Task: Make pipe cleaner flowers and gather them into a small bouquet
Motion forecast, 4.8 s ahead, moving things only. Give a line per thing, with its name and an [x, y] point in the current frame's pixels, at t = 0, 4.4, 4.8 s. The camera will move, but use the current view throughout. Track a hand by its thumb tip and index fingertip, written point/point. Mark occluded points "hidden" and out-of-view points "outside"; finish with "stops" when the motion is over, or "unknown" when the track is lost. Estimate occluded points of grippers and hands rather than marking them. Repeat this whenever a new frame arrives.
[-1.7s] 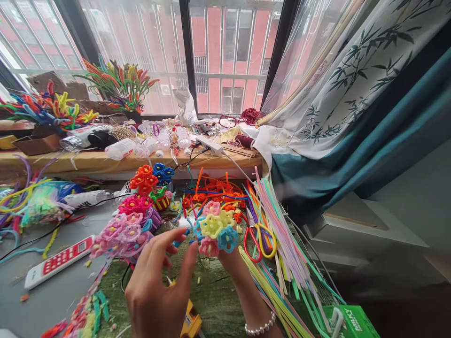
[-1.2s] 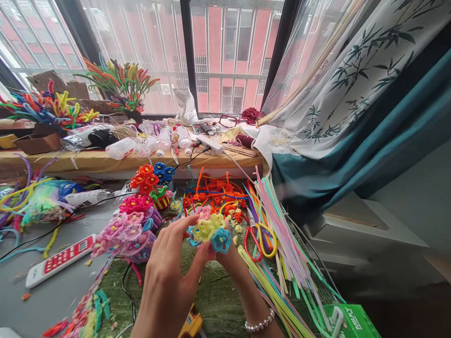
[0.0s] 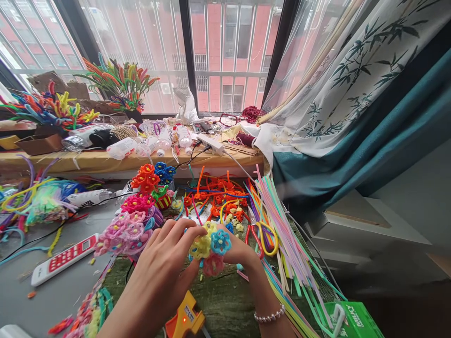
pink, yellow and blue pipe cleaner flower bouquet: [211, 247] [219, 234] [212, 249]
left hand: [190, 252]/[207, 238] [186, 270]/[183, 252] [192, 274]/[193, 249]
right hand: [197, 261]/[214, 250] [196, 243]/[194, 232] unknown

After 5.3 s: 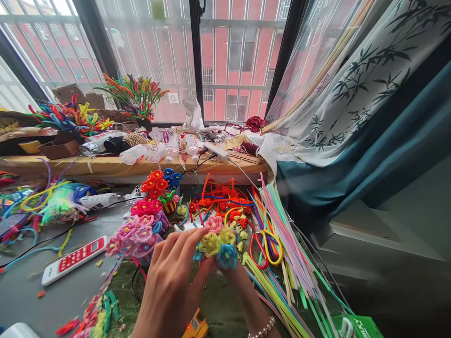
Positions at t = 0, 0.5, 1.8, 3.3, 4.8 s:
left hand: [207, 255]/[209, 233] [203, 247]/[206, 227] [193, 247]/[190, 233] [193, 260]/[194, 257] [198, 232]/[196, 241]

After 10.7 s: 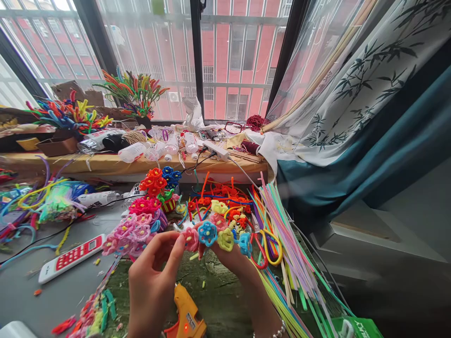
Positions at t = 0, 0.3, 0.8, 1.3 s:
left hand: [187, 239]/[183, 241] [186, 244]/[181, 246] [194, 250]/[189, 252] [191, 251]/[186, 252]
right hand: [200, 238]/[194, 243] [199, 235]/[210, 260] [196, 238]/[189, 250] [195, 259]/[191, 228]

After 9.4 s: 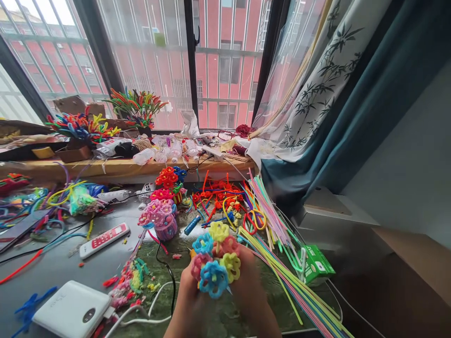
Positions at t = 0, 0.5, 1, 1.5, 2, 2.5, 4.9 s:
pink, yellow and blue pipe cleaner flower bouquet: [215, 258] [208, 255] [209, 252] [212, 242] [212, 242] [210, 242] [207, 237]
right hand: [214, 255]/[212, 264] [206, 247]/[200, 251] [211, 239]/[207, 252] [209, 244]/[207, 248] [209, 243]/[208, 248] [205, 244]/[202, 247] unknown

